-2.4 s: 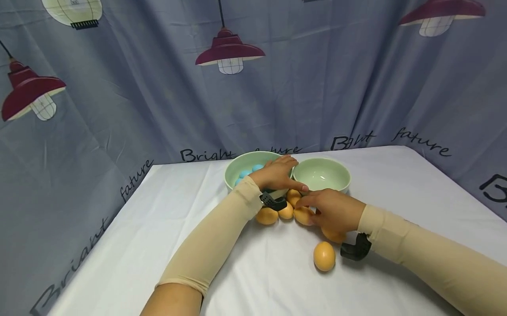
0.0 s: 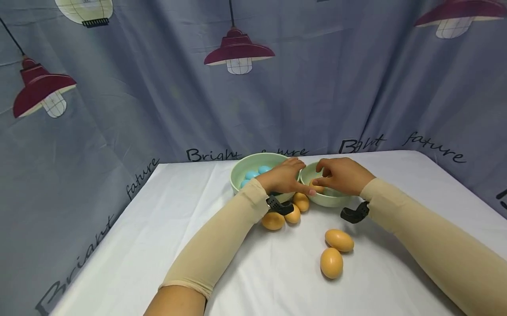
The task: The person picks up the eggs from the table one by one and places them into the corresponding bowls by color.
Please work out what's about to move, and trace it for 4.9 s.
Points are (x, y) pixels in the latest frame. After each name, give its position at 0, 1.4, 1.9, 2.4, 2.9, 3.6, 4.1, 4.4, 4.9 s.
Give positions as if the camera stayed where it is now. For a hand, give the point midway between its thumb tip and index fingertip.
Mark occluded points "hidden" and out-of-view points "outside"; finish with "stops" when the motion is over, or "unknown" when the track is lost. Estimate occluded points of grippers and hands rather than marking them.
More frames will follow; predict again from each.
orange egg: (316, 187) (336, 188) stops
orange egg: (339, 241) (332, 234) (332, 233) (328, 231) (325, 214) (326, 172) (315, 178) (314, 186) (314, 186)
right hand: (321, 182) (337, 238) (336, 237) (333, 234) (332, 216) (331, 171) (321, 178) (320, 187) (319, 185)

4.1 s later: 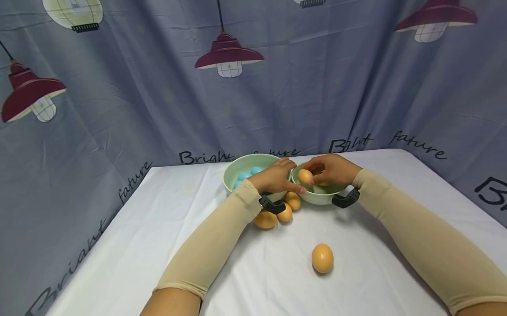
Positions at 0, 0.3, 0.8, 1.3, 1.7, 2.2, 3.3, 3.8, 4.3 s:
orange egg: (322, 258) (322, 258) (322, 258) (322, 258) (321, 258) (316, 250) (309, 183) (308, 172) (301, 175)
right hand: (312, 177) (311, 185) (310, 184) (321, 211) (325, 254) (322, 254) (315, 183) (313, 171) (306, 175)

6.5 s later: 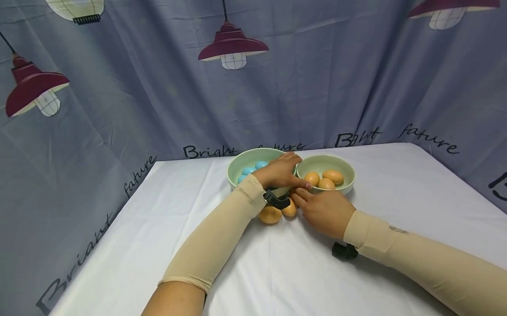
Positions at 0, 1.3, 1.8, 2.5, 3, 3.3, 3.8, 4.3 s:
orange egg: hidden (310, 211) (309, 212) (315, 187) (323, 166) (320, 164) (318, 171) (318, 174)
right hand: (305, 202) (316, 214) (315, 215) (322, 186) (329, 165) (325, 164) (323, 169) (322, 174)

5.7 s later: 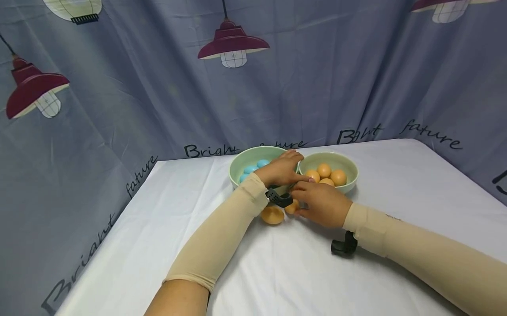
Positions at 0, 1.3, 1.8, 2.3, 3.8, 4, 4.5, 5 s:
orange egg: (292, 206) (302, 211) (305, 206) (319, 178) (321, 168) stops
right hand: (302, 212) (309, 216) (312, 209) (326, 180) (324, 170) (324, 172) (323, 171) (314, 187)

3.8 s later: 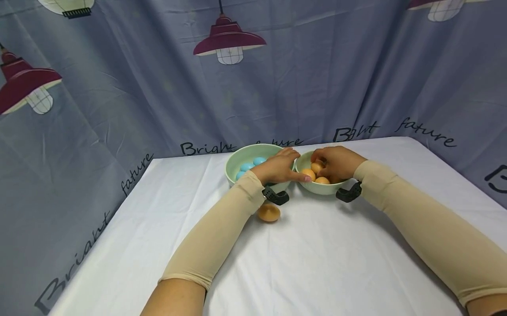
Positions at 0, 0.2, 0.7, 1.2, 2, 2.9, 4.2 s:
orange egg: (269, 212) (269, 212) (269, 212) (269, 212) (268, 211) (298, 222) (309, 155)
right hand: (321, 168) (320, 169) (319, 169) (310, 185) (274, 226) (304, 224) (315, 153)

